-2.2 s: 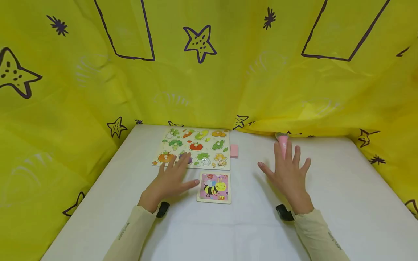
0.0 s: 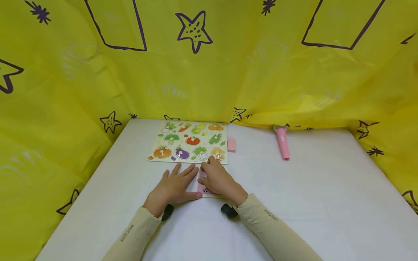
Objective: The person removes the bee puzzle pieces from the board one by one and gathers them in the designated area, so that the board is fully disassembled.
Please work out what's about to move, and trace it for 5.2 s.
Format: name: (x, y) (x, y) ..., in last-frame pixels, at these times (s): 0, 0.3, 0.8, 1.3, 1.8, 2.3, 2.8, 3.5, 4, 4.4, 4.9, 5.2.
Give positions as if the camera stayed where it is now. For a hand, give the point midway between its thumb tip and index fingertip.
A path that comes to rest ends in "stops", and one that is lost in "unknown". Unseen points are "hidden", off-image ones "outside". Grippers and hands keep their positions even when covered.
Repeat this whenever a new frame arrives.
pink corner puzzle piece with red mark: (202, 173) (202, 174) (203, 173) (203, 173) (207, 172) (223, 172) (242, 168) (268, 161) (283, 161) (289, 163) (288, 165) (290, 168)
right hand: (203, 178) (203, 177) (203, 175) (206, 171) (211, 169) (229, 168) (247, 164) (273, 157) (289, 157) (296, 161) (295, 164) (295, 166)

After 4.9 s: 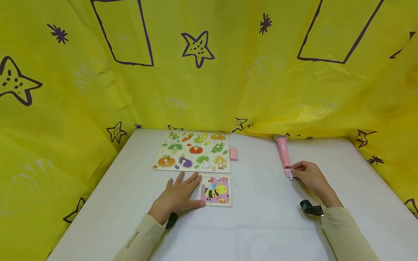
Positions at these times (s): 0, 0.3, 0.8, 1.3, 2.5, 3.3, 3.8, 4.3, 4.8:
right hand: (295, 172) (296, 173) (298, 173) (297, 173) (231, 172) (213, 185) stops

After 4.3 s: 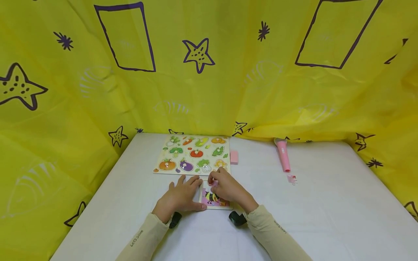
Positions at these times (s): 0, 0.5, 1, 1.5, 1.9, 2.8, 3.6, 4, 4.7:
pink edge puzzle piece: (214, 183) (215, 184) (214, 184) (213, 184) (214, 184) (226, 174) (251, 171) (265, 166) (292, 161)
right hand: (214, 188) (213, 187) (213, 187) (214, 186) (213, 186) (229, 173) (256, 169) (270, 163) (298, 159)

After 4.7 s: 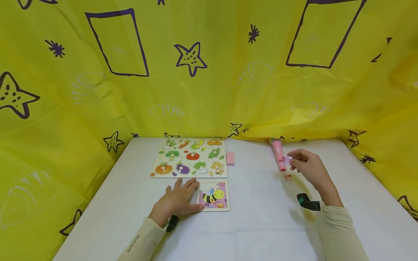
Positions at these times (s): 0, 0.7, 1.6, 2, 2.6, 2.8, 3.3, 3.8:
pink edge puzzle piece: (286, 159) (303, 167) (298, 176) stops
right hand: (292, 157) (311, 165) (307, 177) (307, 171) (251, 167) (234, 174) (220, 188) (221, 190)

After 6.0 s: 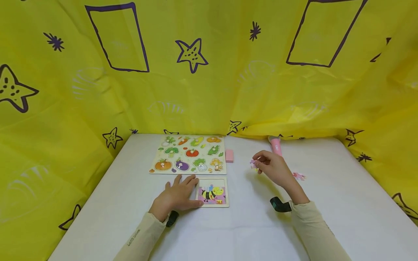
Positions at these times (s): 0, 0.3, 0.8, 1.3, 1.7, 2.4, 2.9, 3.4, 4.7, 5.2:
pink corner puzzle piece with yellow tab: (254, 164) (265, 162) (287, 158) (304, 164) (311, 173) (311, 176) stops
right hand: (258, 163) (269, 159) (291, 156) (311, 162) (318, 171) unknown

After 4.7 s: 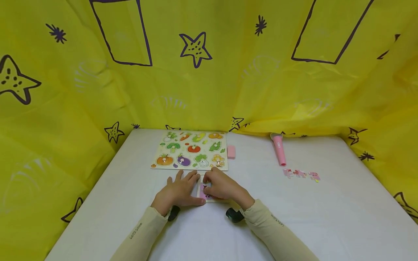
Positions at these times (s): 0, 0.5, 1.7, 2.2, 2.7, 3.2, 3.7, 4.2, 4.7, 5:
pink puzzle piece with bee tail: (204, 187) (204, 186) (205, 184) (205, 180) (211, 181) (218, 179) (229, 177) (239, 176) (249, 176) (258, 177)
right hand: (207, 189) (206, 189) (206, 184) (207, 180) (213, 180) (222, 178) (233, 176) (244, 175) (254, 174) (262, 175)

